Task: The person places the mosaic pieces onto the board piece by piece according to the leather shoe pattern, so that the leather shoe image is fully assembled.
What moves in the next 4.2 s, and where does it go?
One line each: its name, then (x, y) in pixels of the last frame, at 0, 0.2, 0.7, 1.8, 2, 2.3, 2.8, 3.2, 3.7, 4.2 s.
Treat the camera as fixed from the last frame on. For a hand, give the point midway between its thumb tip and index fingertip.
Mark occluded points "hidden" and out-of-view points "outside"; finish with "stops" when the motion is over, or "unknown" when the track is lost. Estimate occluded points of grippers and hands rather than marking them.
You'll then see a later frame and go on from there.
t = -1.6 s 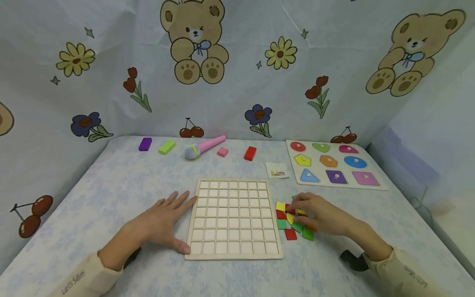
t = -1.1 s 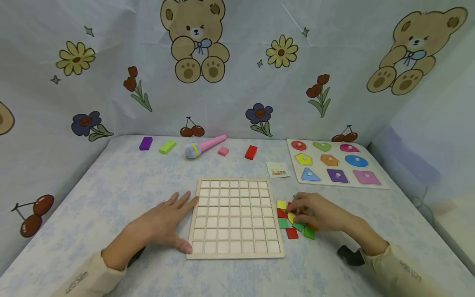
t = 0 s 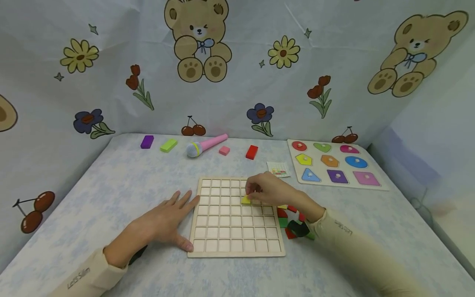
yellow quarter-circle tile: (246, 200) (230, 201) (213, 208) stops
yellow quarter-circle tile: (302, 209) (302, 209) (302, 209) (302, 209) (302, 207) (301, 207) (298, 206) (269, 203) (237, 210) (235, 211)
right hand: (250, 199) (234, 200) (218, 206) (299, 209) (302, 210) (302, 211) (299, 207) (270, 203) (239, 207) (238, 214)

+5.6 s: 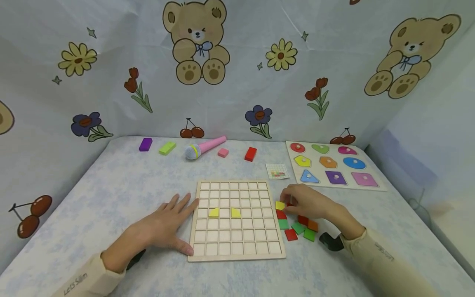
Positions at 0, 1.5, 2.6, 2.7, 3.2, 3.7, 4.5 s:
yellow square tile: (280, 205) (224, 223) stops
orange square tile: (312, 225) hidden hidden hidden (312, 225) (314, 224) (279, 212)
right hand: (286, 210) (230, 226) (277, 216) (282, 217) (311, 226) (317, 230) (283, 217)

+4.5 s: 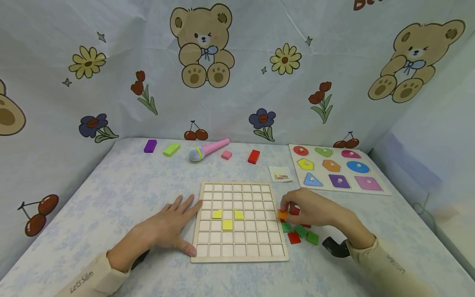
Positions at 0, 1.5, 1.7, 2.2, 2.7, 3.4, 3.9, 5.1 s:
orange square tile: (283, 214) (215, 225) stops
mint green square tile: (286, 227) (286, 227) (286, 227) (286, 227) (286, 227) (286, 227) (287, 227) (215, 235)
right hand: (286, 219) (220, 231) (221, 234) (225, 230) (272, 201) (288, 220) (290, 229) (218, 233)

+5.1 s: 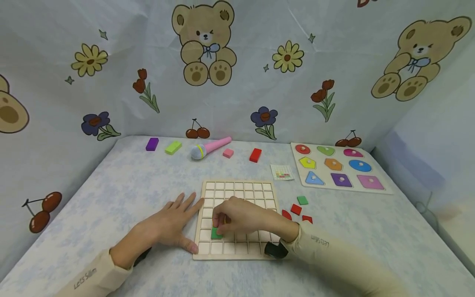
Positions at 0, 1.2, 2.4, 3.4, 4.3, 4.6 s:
red square tile: (296, 210) (296, 210) (296, 209) (246, 224) (228, 235) (228, 236)
right hand: (219, 232) (225, 244) (299, 215) (249, 228) (231, 242) (236, 242)

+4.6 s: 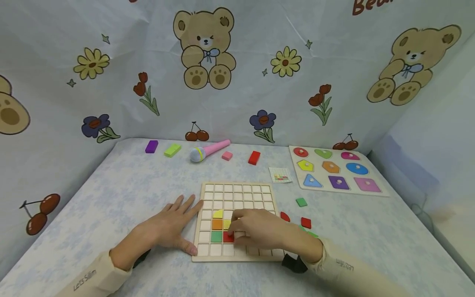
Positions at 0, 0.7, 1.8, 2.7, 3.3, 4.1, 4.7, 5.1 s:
red square tile: (306, 223) (306, 222) (280, 221) (239, 237) stops
bright green square tile: (313, 235) (313, 235) (313, 235) hidden hidden (312, 237) (296, 228) (264, 228)
right hand: (235, 243) (296, 228) (281, 225) (243, 242) (280, 231) (314, 243) (298, 232) (267, 234)

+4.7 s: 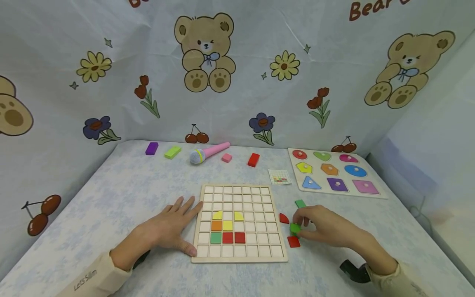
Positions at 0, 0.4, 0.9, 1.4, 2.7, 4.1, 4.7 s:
bright green square tile: (295, 229) (263, 229) (251, 237) stops
green square tile: hidden hidden hidden hidden (296, 230) (264, 237) (264, 238)
right hand: (297, 233) (266, 235) (252, 243) (253, 243) (298, 235) (266, 242) (275, 228)

